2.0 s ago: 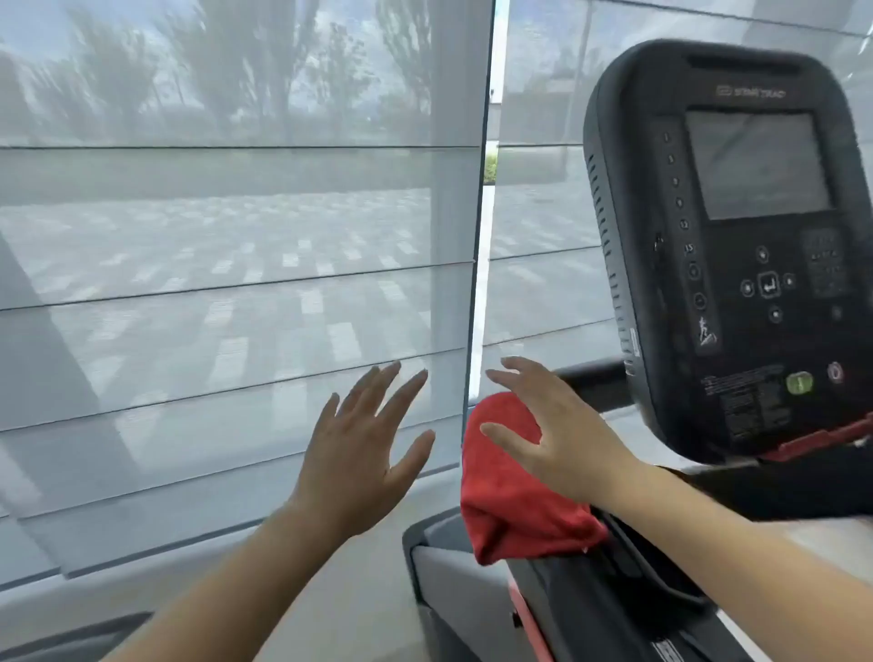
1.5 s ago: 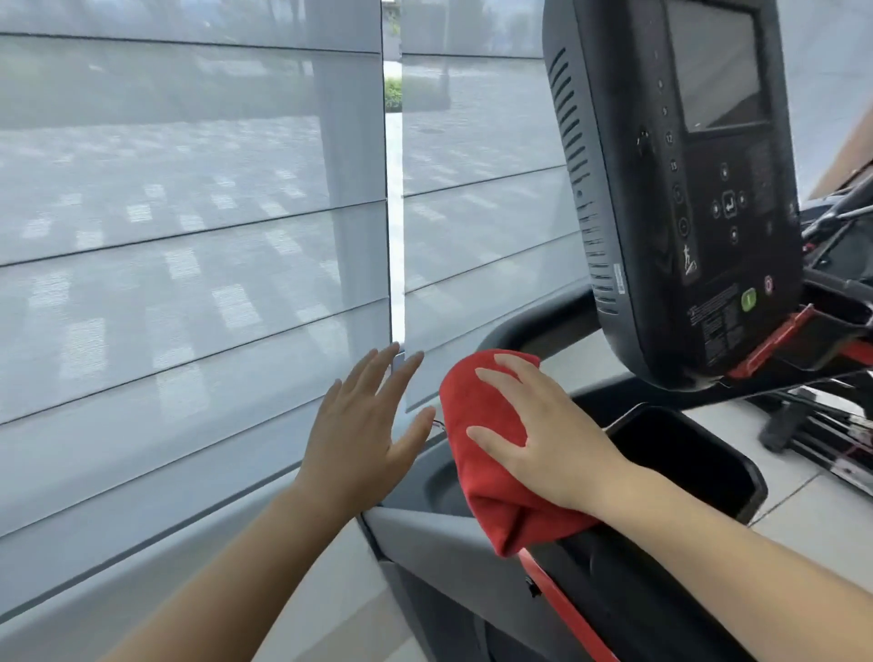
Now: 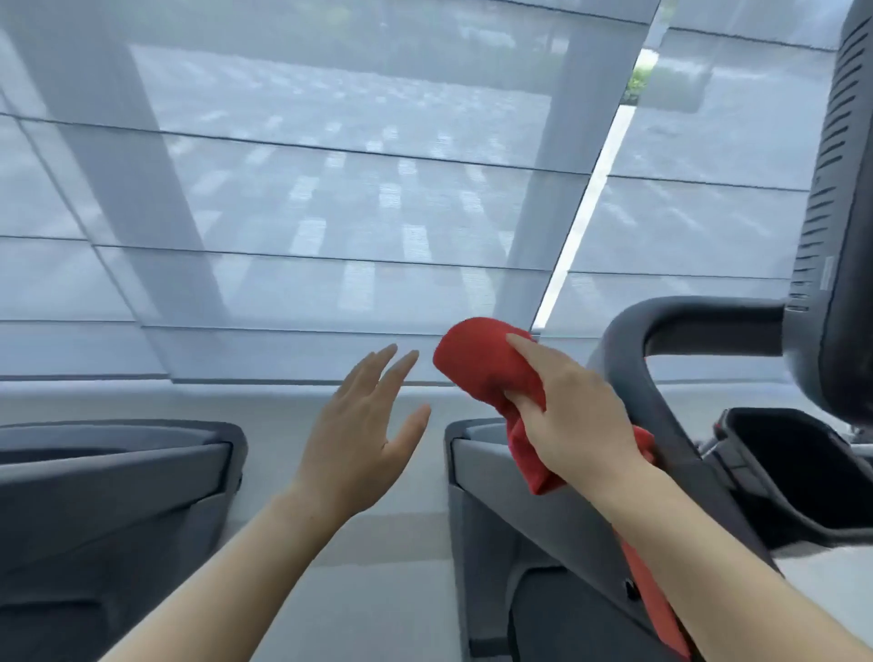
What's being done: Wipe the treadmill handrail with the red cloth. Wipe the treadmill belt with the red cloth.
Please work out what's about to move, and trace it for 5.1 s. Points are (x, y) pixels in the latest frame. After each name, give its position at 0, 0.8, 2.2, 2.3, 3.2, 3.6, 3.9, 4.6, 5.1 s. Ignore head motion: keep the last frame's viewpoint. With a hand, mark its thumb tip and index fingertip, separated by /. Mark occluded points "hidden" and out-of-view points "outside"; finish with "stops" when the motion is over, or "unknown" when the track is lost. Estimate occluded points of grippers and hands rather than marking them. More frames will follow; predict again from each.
red cloth: (525, 403) outside outside outside outside outside outside outside outside
left hand: (425, 404)/(416, 345) outside outside outside outside outside outside outside outside
right hand: (515, 382)/(507, 328) outside outside outside outside outside outside outside outside

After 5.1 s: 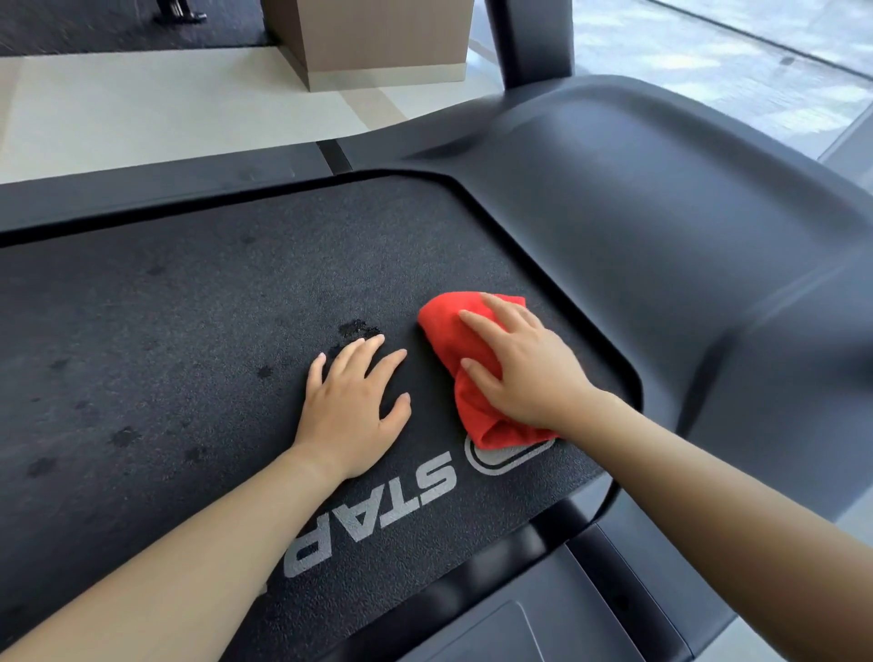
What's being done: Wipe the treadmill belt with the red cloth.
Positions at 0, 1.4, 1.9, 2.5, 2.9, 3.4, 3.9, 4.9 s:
red cloth: (488, 366) (426, 222) (430, 220) (437, 317) (418, 332) (411, 352) (378, 255) (378, 364)
left hand: (405, 391)/(402, 345) (381, 258)/(370, 227) (381, 259)/(372, 228) (347, 303)/(346, 272) (312, 357)/(306, 317) (315, 344)/(305, 301) (300, 254)/(284, 226) (280, 349)/(278, 310)
right hand: (465, 360)/(462, 310) (401, 212)/(399, 194) (402, 204)/(403, 188) (407, 312)/(402, 281) (377, 319)/(379, 284) (362, 340)/(365, 302) (337, 238)/(344, 213) (335, 362)/(331, 326)

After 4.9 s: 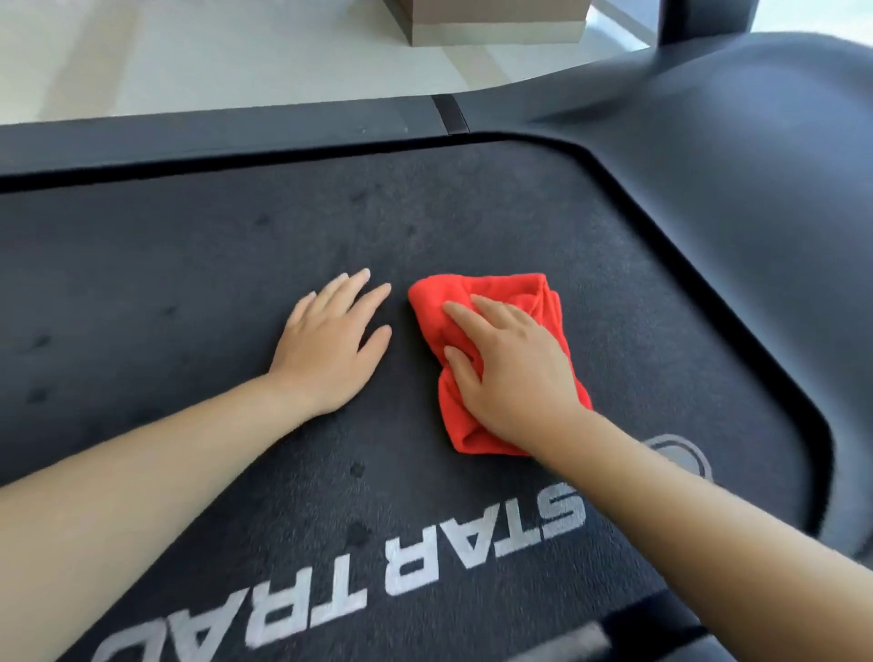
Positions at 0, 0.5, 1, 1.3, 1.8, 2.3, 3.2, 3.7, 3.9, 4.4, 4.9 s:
red cloth: (498, 359) (478, 376) (468, 369) (448, 287) (429, 189) (440, 237) (412, 361) (412, 362) (402, 306) (389, 214) (388, 215)
left hand: (386, 325)/(386, 280) (363, 428)/(362, 367) (352, 349)/(343, 295) (371, 263)/(365, 223) (366, 242)/(358, 205) (365, 242)/(356, 206) (315, 429)/(310, 361) (302, 365)/(293, 306) (316, 311)/(308, 260) (312, 247)/(305, 207) (313, 245)/(305, 208)
right hand: (450, 350)/(447, 306) (424, 364)/(428, 314) (414, 348)/(417, 302) (400, 262)/(407, 228) (391, 167)/(398, 147) (405, 220)/(406, 191) (355, 344)/(365, 304) (355, 341)/(367, 297) (351, 281)/(364, 252) (349, 192)/(359, 173) (351, 197)/(357, 173)

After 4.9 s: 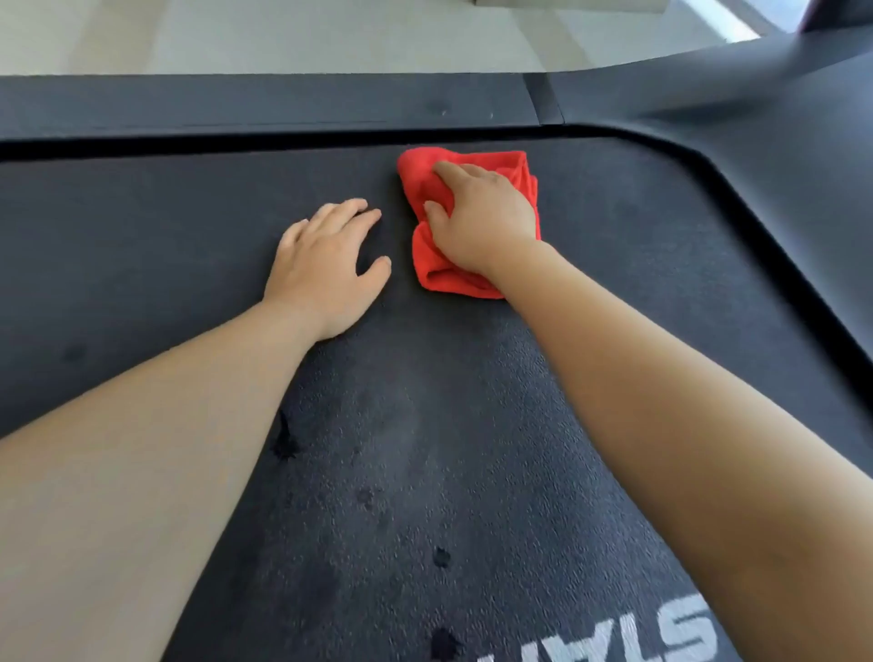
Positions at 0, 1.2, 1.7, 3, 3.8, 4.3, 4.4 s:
red cloth: (471, 222) (511, 583) (474, 517) (420, 191) (427, 488) (412, 377) (410, 332)
left hand: (384, 254)/(376, 207) (346, 495)/(333, 413) (329, 527)/(317, 437) (338, 253)/(328, 202) (289, 390)/(288, 325) (306, 357)/(300, 290) (315, 315)/(306, 256)
right hand: (432, 199)/(439, 168) (440, 573)/(439, 489) (404, 494)/(410, 421) (379, 163)/(388, 145) (365, 463)/(375, 408) (350, 339)/(362, 287) (352, 297)/(365, 252)

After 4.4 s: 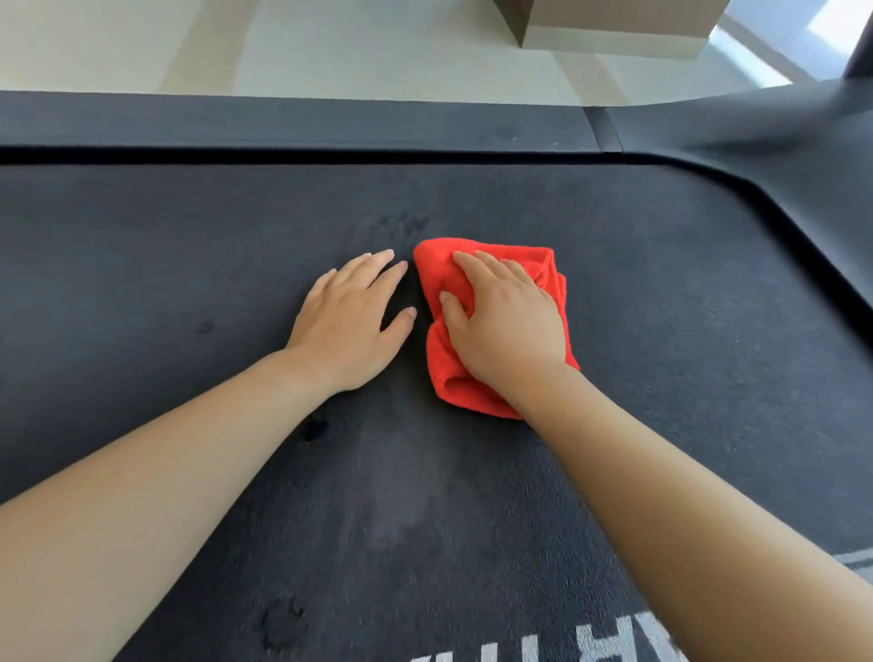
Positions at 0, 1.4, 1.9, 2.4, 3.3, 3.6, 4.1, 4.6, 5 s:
red cloth: (495, 325) (502, 221) (484, 263) (441, 393) (411, 221) (432, 323) (379, 401) (398, 583) (376, 545)
left hand: (410, 306)/(401, 254) (415, 215)/(404, 171) (397, 260)/(386, 220) (333, 357)/(324, 296) (326, 260)/(315, 217) (317, 293)/(308, 251) (245, 453)/(248, 385) (208, 538)/(214, 456) (201, 564)/(205, 482)
right hand: (448, 290)/(457, 252) (471, 188)/(469, 180) (446, 243)/(450, 217) (388, 364)/(386, 320) (374, 199)/(377, 185) (387, 300)/(388, 268) (314, 380)/(325, 330) (327, 584)/(321, 501) (296, 535)/(301, 459)

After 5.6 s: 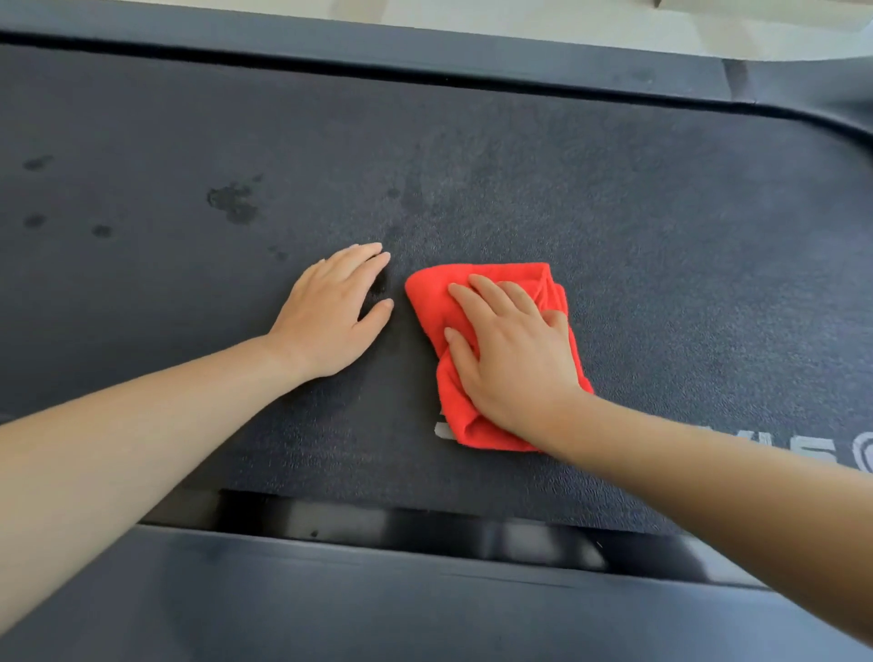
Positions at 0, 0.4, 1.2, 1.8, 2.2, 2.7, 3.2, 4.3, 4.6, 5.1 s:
red cloth: (499, 352) (483, 235) (486, 129) (465, 202) (452, 171) (446, 125) (428, 276) (406, 398) (391, 332) (363, 333)
left hand: (387, 300)/(385, 250) (397, 246)/(393, 205) (412, 156)/(408, 120) (384, 149)/(389, 120) (374, 169)/(363, 136) (373, 167)/(365, 136) (331, 245)/(338, 202) (283, 343)/(288, 285) (281, 333)/(279, 272) (266, 275)/(267, 224)
right hand: (451, 330)/(453, 287) (447, 203)/(457, 185) (456, 97)/(466, 83) (429, 178)/(441, 153) (417, 147)/(425, 134) (418, 96)/(425, 90) (389, 261)/(391, 225) (355, 384)/(363, 338) (341, 306)/(351, 267) (310, 327)/(315, 270)

